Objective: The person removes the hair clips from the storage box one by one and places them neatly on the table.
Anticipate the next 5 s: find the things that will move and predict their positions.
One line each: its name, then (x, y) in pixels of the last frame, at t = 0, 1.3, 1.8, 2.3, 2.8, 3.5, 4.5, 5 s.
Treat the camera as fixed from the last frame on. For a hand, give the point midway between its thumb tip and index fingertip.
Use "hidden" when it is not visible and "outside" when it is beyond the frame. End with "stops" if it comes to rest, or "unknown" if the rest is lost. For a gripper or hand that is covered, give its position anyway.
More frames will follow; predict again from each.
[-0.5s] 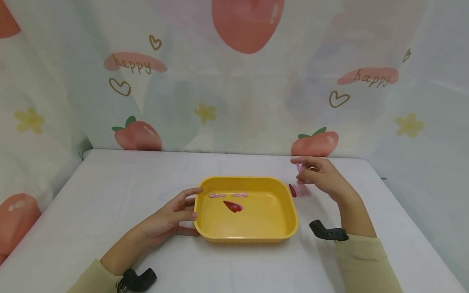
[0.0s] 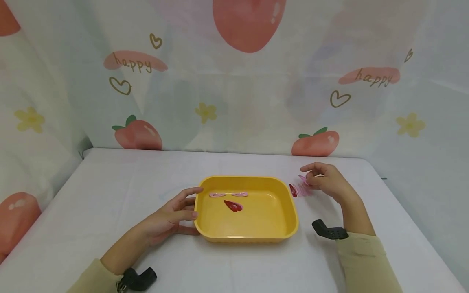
pink hair clip: (304, 180) (311, 189) stops
dark red hair clip: (234, 205) (234, 205) (234, 205) (234, 205) (235, 205) hidden (244, 201) (255, 185)
right hand: (311, 174) (316, 178) (285, 170) (245, 200) (246, 207) (246, 213) (252, 202) (260, 185)

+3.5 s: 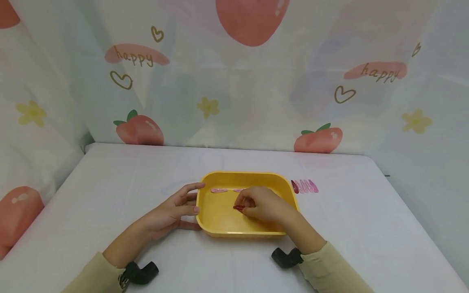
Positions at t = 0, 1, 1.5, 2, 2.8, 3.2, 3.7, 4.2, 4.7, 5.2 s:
dark red hair clip: hidden (246, 197) (257, 181) (288, 166) (312, 168) (318, 173) (320, 181) (319, 186) stops
right hand: (248, 209) (254, 198) (262, 181) (293, 163) (317, 164) (321, 166) (324, 175) (323, 178) (305, 168) (272, 178)

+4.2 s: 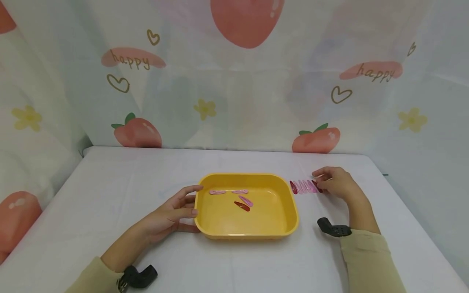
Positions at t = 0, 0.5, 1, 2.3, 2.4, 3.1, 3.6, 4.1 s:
pink hair clip: (245, 200) (245, 200) (245, 200) (246, 200) (245, 200) (248, 191) (262, 180) (290, 164)
right hand: (321, 179) (303, 168) (271, 179) (254, 199) (254, 200) (253, 192) (267, 180) (293, 164)

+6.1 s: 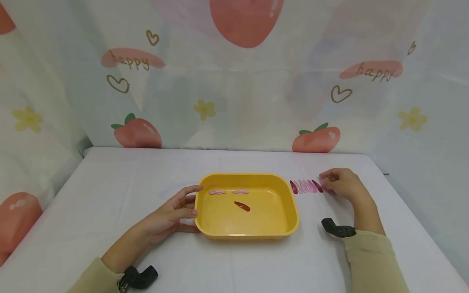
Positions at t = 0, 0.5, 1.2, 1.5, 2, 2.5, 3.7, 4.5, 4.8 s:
dark red hair clip: (243, 206) (243, 206) (243, 206) (243, 206) (243, 206) (241, 206) (243, 207) (266, 178) (278, 172)
right hand: (327, 179) (327, 173) (291, 169) (275, 176) (256, 190) (250, 205) (248, 204) (272, 176) (283, 168)

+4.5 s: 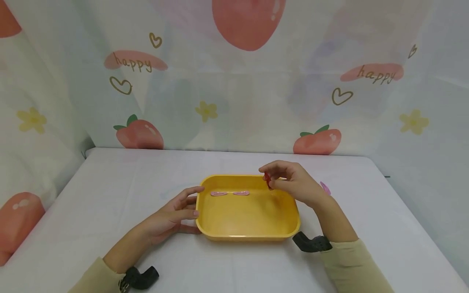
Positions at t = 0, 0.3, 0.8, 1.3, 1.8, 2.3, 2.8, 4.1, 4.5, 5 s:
dark red hair clip: (267, 180) (279, 174) (297, 165) (314, 164) (325, 171) (331, 181) (330, 187) hidden (328, 187) (328, 187)
right hand: (273, 177) (284, 170) (303, 160) (319, 159) (330, 163) (334, 174) (335, 179) (259, 172) (247, 190) (245, 200)

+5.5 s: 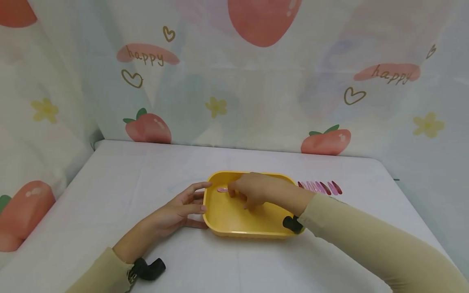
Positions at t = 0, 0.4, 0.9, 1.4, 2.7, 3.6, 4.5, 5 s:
pink hair clip: hidden hidden hidden (250, 187) (315, 173) (334, 180) (344, 185) (344, 187)
right hand: (248, 202) (249, 201) (247, 199) (257, 188) (320, 165) (338, 170) (348, 180) (347, 174)

